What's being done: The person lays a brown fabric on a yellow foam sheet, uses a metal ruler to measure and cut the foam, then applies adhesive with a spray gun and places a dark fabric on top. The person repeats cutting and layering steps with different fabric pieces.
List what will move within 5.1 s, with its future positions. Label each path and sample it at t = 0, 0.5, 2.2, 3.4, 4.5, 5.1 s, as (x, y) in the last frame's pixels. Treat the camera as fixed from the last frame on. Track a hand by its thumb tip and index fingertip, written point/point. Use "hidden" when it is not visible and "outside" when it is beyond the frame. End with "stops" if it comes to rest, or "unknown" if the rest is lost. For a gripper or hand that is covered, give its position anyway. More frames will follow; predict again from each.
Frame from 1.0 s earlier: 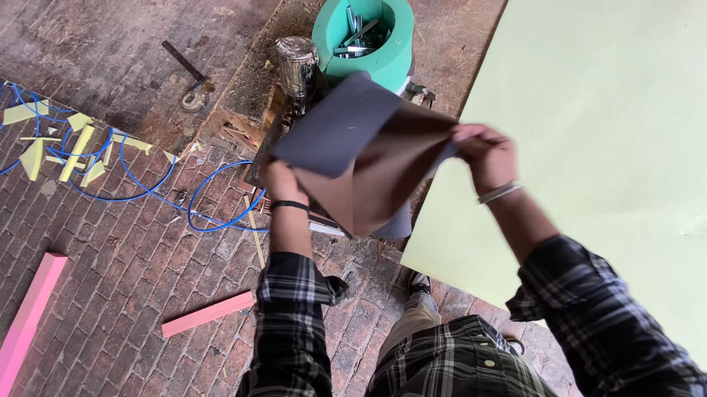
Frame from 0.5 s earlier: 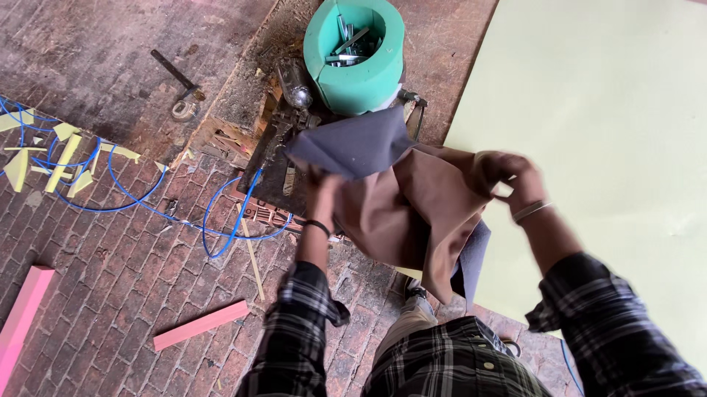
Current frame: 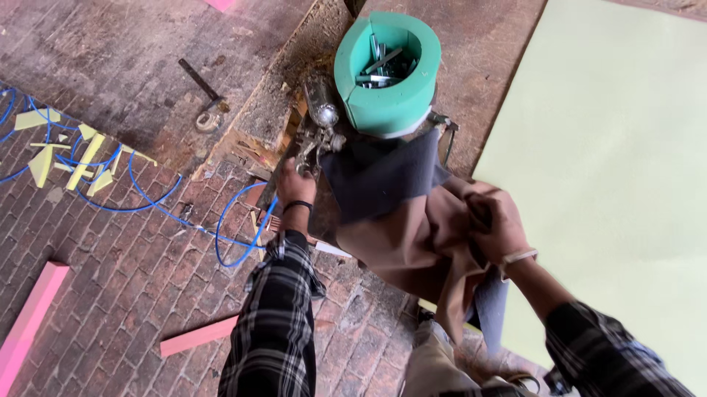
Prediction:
brown fabric with dark backing: (398, 210) (513, 172) (639, 189) (660, 244) (696, 264) outside
left hand: (309, 168)/(297, 160) (306, 167)/(295, 165) (582, 99)/(577, 78) (526, 195)/(539, 182) (586, 154)/(578, 153) (494, 191)/(490, 156)
right hand: (470, 233)/(480, 198) (621, 235)/(646, 205) outside (646, 253)/(631, 240) outside outside

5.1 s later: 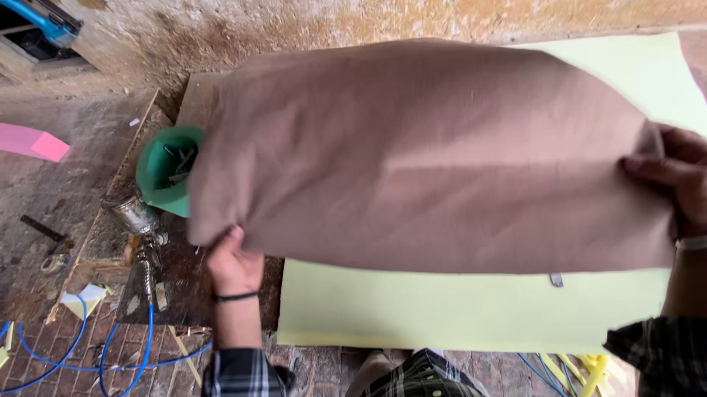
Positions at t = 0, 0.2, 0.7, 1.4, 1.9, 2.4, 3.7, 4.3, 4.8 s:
brown fabric with dark backing: (425, 160) (418, 199) (436, 215) (435, 230) (434, 226) (431, 208) (385, 171) (384, 152) (378, 144)
left hand: (237, 231)/(235, 204) (313, 290)/(313, 285) (324, 262)/(323, 266) (308, 274)/(299, 277) (304, 274)/(296, 276) (305, 276)/(298, 272) (353, 247)/(340, 228) (349, 170)/(330, 148) (352, 169)/(331, 146)
right hand: (620, 169)/(621, 137) (573, 245)/(591, 220) (561, 278)/(563, 272) (569, 295)/(571, 294) (565, 303)/(576, 304) (532, 290)/(541, 272) (318, 175)/(308, 167) (343, 85)/(346, 68) (342, 90)/(343, 83)

